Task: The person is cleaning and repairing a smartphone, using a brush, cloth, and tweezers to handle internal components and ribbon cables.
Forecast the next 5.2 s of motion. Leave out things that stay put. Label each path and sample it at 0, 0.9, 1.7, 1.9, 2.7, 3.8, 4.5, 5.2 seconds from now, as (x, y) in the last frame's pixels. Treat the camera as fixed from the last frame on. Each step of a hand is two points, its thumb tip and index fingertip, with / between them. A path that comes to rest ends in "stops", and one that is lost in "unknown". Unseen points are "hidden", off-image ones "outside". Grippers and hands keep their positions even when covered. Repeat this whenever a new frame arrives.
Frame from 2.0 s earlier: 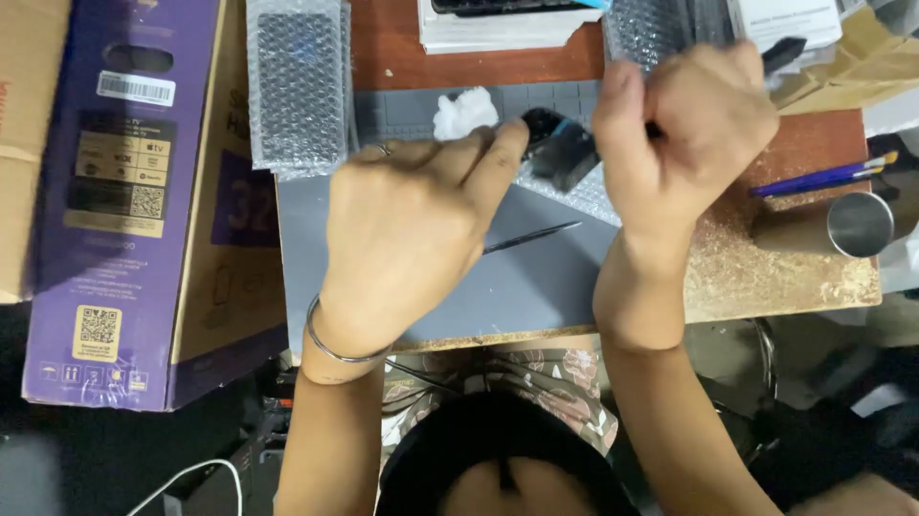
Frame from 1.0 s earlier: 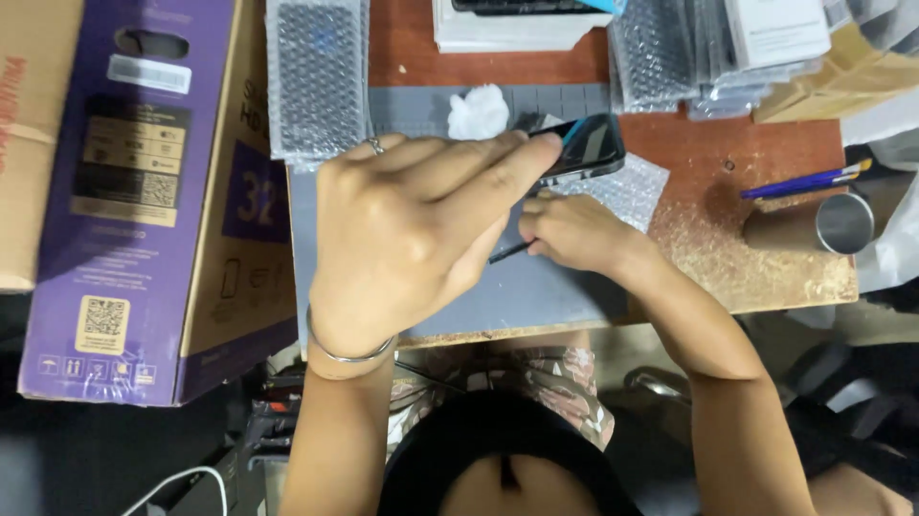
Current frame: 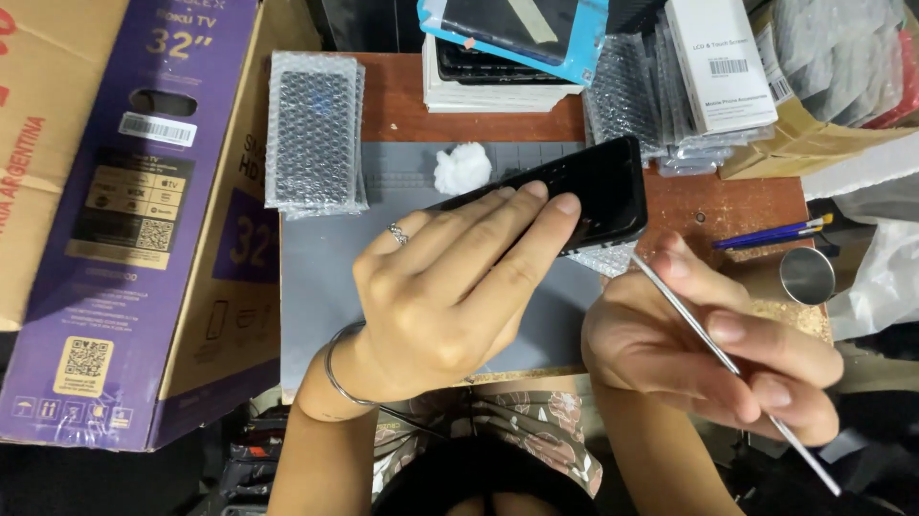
cracked black smartphone: (538, 201) (552, 192) (550, 187) (550, 187) (542, 179) (470, 272) (475, 283) (487, 284)
metal tweezers: (732, 370) (726, 357) (712, 355) (717, 351) (698, 336) (560, 274) (539, 268) (578, 260)
left hand: (536, 217)/(572, 205) (548, 213)/(582, 202) (546, 203)/(576, 196) (549, 203)/(575, 196) (530, 197)/(567, 186) (452, 291)/(457, 266) (446, 301)/(466, 289) (465, 305)/(481, 292)
right hand: (755, 417)/(779, 370) (754, 422)/(779, 384) (747, 413)/(769, 375) (747, 412)/(771, 376) (723, 388)/(761, 376) (598, 288)/(603, 280) (588, 308)/(584, 300) (610, 303)/(609, 284)

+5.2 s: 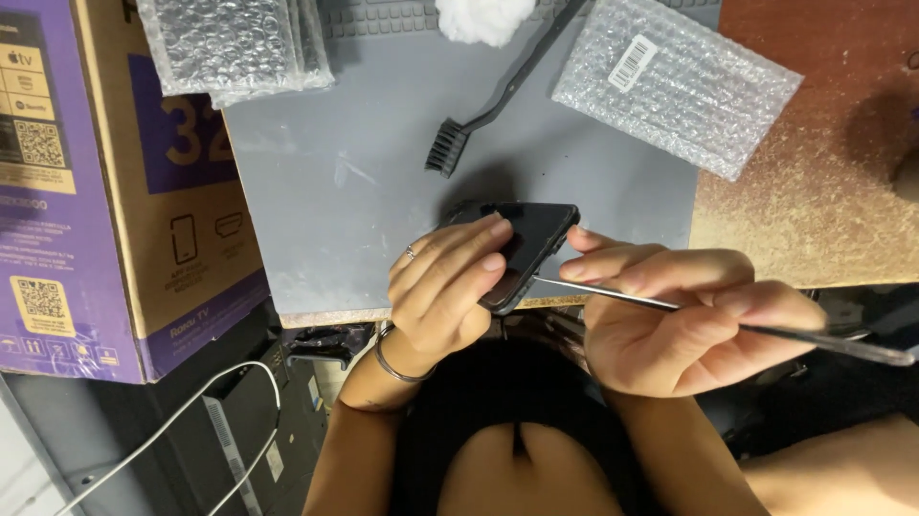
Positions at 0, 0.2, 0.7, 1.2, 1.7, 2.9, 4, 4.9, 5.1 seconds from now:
metal tweezers: (711, 315) (725, 312) (742, 360) (731, 271) (720, 268) (719, 317) (724, 365) (550, 328) (633, 339)
left hand: (476, 285)/(503, 259) (479, 281)/(509, 261) (522, 276)/(535, 267) (516, 277)/(531, 268) (491, 268)/(525, 255) (494, 294)/(494, 275) (497, 288)/(504, 282) (473, 294)/(495, 262) (480, 292)/(495, 269)
right hand: (735, 311)/(749, 292) (744, 306)/(749, 293) (786, 364)/(758, 355) (751, 264)/(749, 243) (739, 265)/(728, 242) (730, 308)/(731, 303) (704, 356)/(736, 354) (527, 338)/(528, 359) (632, 379)/(640, 374)

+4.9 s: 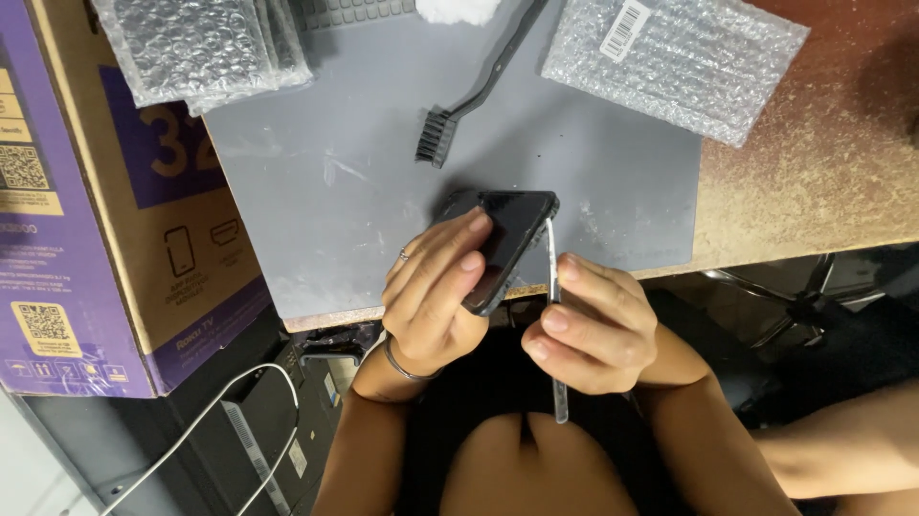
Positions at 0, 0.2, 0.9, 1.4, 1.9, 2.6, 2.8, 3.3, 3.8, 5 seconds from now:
cracked black smartphone: (498, 241) (500, 243) (518, 258) (525, 259) (453, 286) (390, 406) (414, 441) (466, 480) (462, 416) (504, 356)
black cleaning brush: (497, 67) (497, 67) (497, 67) (497, 67) (482, 101) (561, 351) (546, 430) (556, 497) (652, 373) (726, 363)
metal tweezers: (554, 315) (642, 320) (739, 295) (716, 271) (644, 211) (556, 137) stops
left hand: (469, 290)/(490, 254) (477, 286)/(490, 261) (510, 280)/(525, 275) (522, 282)/(541, 279) (428, 327)/(430, 307) (371, 474)/(400, 402) (379, 495)/(417, 433) (433, 512)/(460, 458) (421, 433)/(447, 405) (502, 372)/(501, 325)
right hand: (531, 327)/(533, 350) (642, 363)/(651, 358) (730, 286)/(730, 287) (756, 293)/(742, 288) (506, 100)/(490, 73) (575, 386)/(562, 323) (564, 435)/(535, 366) (582, 495)/(558, 409) (655, 366)/(630, 322) (721, 359)/(729, 338)

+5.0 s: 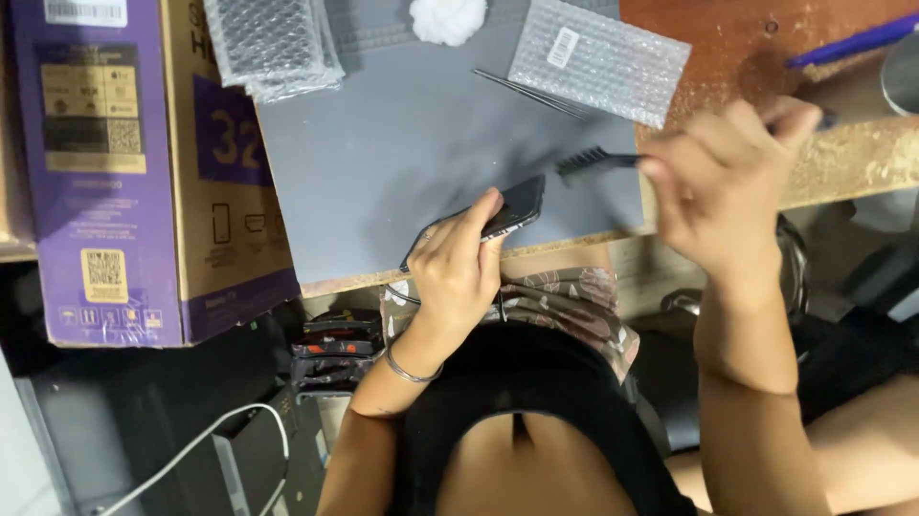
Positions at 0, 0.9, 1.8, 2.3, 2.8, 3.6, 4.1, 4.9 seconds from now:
cracked black smartphone: (495, 218) (465, 217) (406, 223) (449, 229) (459, 217) (399, 188) (398, 183) (411, 184)
black cleaning brush: (646, 161) (554, 175) (502, 130) stops
white cotton wad: (448, 16) (448, 16) (448, 16) (448, 16) (448, 16) (397, 166) (399, 148) (461, 28)
left hand: (494, 229)/(491, 195) (461, 227)/(465, 208) (367, 233)/(361, 193) (339, 251)/(389, 190) (366, 253)/(423, 190) (323, 232)/(372, 171) (322, 230)/(371, 167) (324, 232)/(377, 175)
right hand: (646, 167)/(659, 182) (566, 172)/(559, 183) (466, 240)/(448, 228) (518, 243)/(511, 224) (544, 142)/(514, 136) (412, 172)/(404, 172) (404, 175)/(400, 170) (484, 21)/(466, 24)

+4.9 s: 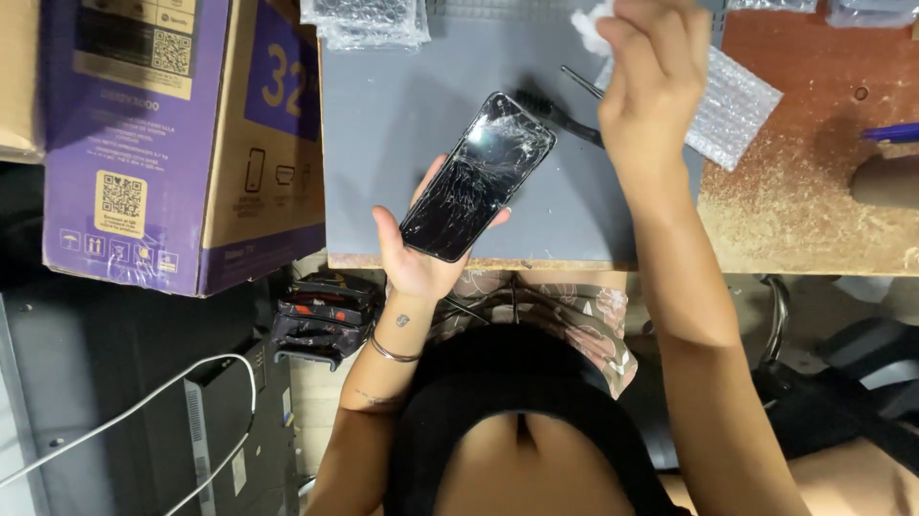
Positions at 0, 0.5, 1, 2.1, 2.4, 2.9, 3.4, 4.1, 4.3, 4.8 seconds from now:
cracked black smartphone: (478, 176) (480, 176) (486, 213) (465, 224) (473, 212) (529, 239) (548, 262) hidden hidden hidden
metal tweezers: (586, 83) (586, 83) (586, 83) (586, 83) (586, 83) (586, 83) (586, 83) (586, 83) (586, 83) (618, 103)
white cotton wad: (595, 27) (552, 1) stops
bubble wrap pouch with barcode label: (718, 100) (718, 100) (718, 100) (645, 249) (607, 267) (563, 280) (545, 275) (475, 124) outside outside
left hand: (376, 207)/(443, 158) (388, 223)/(443, 165) (460, 229)/(469, 202) (428, 267)/(418, 205) (449, 267)/(434, 201) (507, 277)/(501, 228) (534, 335)/(546, 263) (456, 229)/(407, 167) (332, 66)/(300, 4) (476, 92)/(475, 59)
right hand: (628, 28)/(602, 25) (528, 162)/(539, 110) (597, 143)/(619, 77) (646, 269)/(671, 215) (614, 300)/(632, 249) (528, 306)/(611, 240) (510, 301)/(586, 238) (499, 108)/(569, 11) (526, 66)/outside (619, 109)/(623, 111)

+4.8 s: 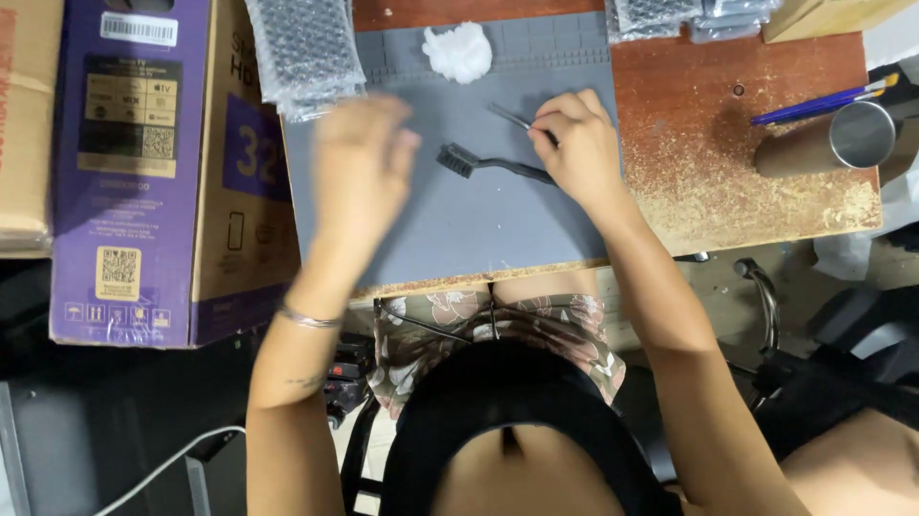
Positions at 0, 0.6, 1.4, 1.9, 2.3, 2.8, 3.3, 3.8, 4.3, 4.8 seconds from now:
black cleaning brush: (514, 166) (510, 167) (475, 219) (597, 258) (508, 165) (499, 101) (557, 117) (598, 101) (638, 213) (611, 238)
metal tweezers: (528, 126) (234, 209) (254, 245) (273, 235) (278, 233) (285, 231) (294, 236) stops
left hand: (404, 132)/(398, 107) (267, 218)/(315, 227) (277, 258)/(299, 263) (291, 248)/(307, 257) (296, 247)/(309, 255) (301, 246)/(313, 253) stops
right hand: (533, 131)/(537, 133) (517, 175)/(520, 166) (499, 194)/(472, 208) (602, 228)/(585, 241) (548, 154)/(552, 165) (537, 106)/(530, 104) (598, 120)/(578, 119) (636, 114)/(641, 133) (683, 193)/(670, 209) (643, 238)/(624, 245)

